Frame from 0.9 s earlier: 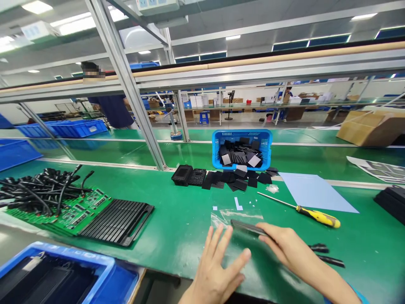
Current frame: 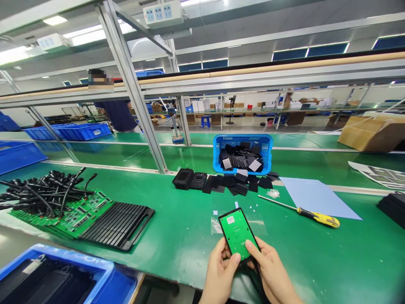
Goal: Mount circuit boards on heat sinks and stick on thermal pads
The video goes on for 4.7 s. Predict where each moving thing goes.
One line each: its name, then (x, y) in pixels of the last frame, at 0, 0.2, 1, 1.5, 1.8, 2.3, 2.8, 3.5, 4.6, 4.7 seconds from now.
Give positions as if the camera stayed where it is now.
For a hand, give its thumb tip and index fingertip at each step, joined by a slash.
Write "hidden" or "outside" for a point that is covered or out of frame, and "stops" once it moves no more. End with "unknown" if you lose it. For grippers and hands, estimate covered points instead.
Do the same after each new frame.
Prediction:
circuit board in black housing: (239, 234) (223, 241) (225, 244) (227, 245) (227, 245) (236, 253) (230, 247) (228, 245) (224, 243) (225, 243)
small blue thermal pad: (240, 213) (240, 213) (241, 212) (234, 235) (233, 235) (245, 251) (237, 237) (233, 234) (229, 231) (229, 230)
square blue thermal pad: (215, 212) (215, 212) (215, 212) (215, 212) (215, 212) (215, 212) (214, 212) (233, 240) (220, 244) (220, 242)
left hand: (242, 252)/(239, 240) (221, 245)/(225, 240) (225, 249)/(226, 238) (229, 256)/(226, 235) (229, 257)/(227, 236) (233, 272)/(237, 242) (230, 261)/(231, 239) (235, 265)/(229, 235) (228, 259)/(226, 235) (228, 259)/(226, 235)
right hand: (245, 241)/(236, 238) (232, 246)/(226, 254) (243, 210)/(244, 215) (234, 230)/(237, 235) (234, 232)/(236, 236) (225, 210)/(223, 215) (218, 212)/(218, 215) (235, 235)/(237, 242) (238, 202)/(236, 203) (235, 204)/(235, 208)

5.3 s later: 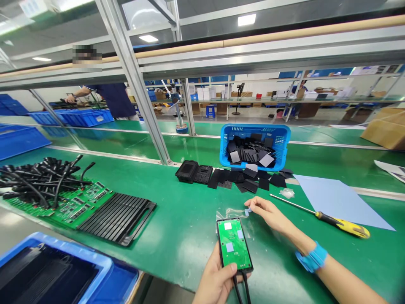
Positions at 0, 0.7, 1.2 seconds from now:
blue thermal pad strip: (248, 211) (248, 258) (247, 257)
right hand: (250, 205)/(254, 212) (245, 246)/(248, 251) (243, 244)/(247, 249)

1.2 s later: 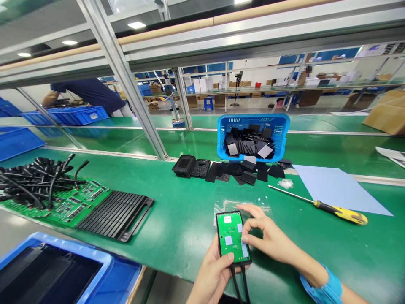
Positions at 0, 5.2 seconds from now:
black heat sink plate: (138, 220) (301, 247)
right hand: (241, 236)/(245, 240) (329, 277)/(323, 247)

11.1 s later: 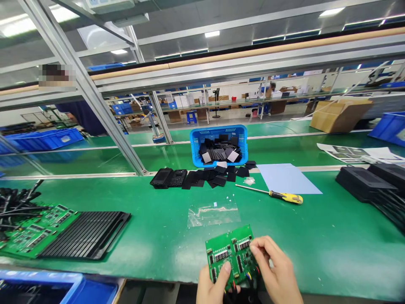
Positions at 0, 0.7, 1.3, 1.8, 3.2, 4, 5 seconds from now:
green circuit board with cables: (220, 259) (226, 262) (226, 261) (230, 260) (230, 257) (244, 278) (252, 283)
green circuit board with cables: (244, 252) (252, 264) (254, 265) (260, 266) (249, 243) (273, 300) (274, 295)
left hand: (230, 260)/(224, 267) (233, 261)/(226, 264) (233, 256)/(225, 261) (233, 254)/(228, 258) (238, 260)/(238, 258) (261, 290)/(260, 285) (268, 300)/(260, 274)
right hand: (253, 245)/(251, 252) (250, 250)/(250, 259) (254, 250)/(254, 253) (254, 250)/(255, 262) (238, 244)/(238, 250) (247, 271)/(242, 277) (270, 294)/(251, 278)

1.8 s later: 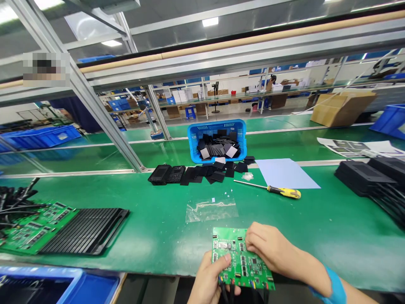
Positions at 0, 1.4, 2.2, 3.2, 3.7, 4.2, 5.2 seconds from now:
green circuit board with cables: (227, 255) (227, 252) (240, 273) (247, 278) (249, 279) (253, 285) (254, 287)
green circuit board with cables: (256, 260) (246, 238) (268, 294) (269, 289) (270, 288) hidden hidden
left hand: (230, 249)/(225, 253) (234, 255)/(235, 253) (256, 285)/(255, 279) (263, 294)/(256, 268) (262, 301)/(258, 273) outside/(266, 287) outside/(270, 298)
right hand: (251, 245)/(252, 256) (235, 240)/(235, 245) (243, 267)/(238, 272) (265, 288)/(246, 272) (268, 293)/(248, 276) (260, 277)/(251, 281) (260, 275)/(253, 282)

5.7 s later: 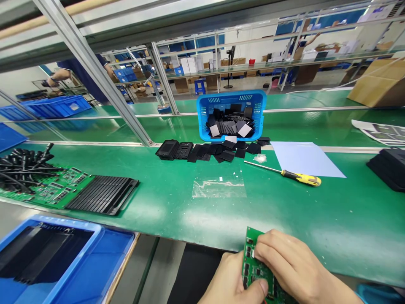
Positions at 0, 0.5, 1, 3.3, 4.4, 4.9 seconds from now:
green circuit board with cables: (256, 263) (253, 256) (255, 260) (223, 229) (168, 191) (147, 177)
green circuit board with cables: hidden (281, 276) (283, 282) (256, 225) hidden hidden
left hand: (265, 287)/(266, 268) (268, 275)/(264, 272) (264, 278)/(269, 260) (231, 221)/(233, 222) (164, 166)/(161, 160) (174, 156)/(176, 152)
right hand: (268, 261)/(255, 256) (257, 247)/(254, 249) (260, 248)/(255, 254) (255, 219)/(248, 229) unknown

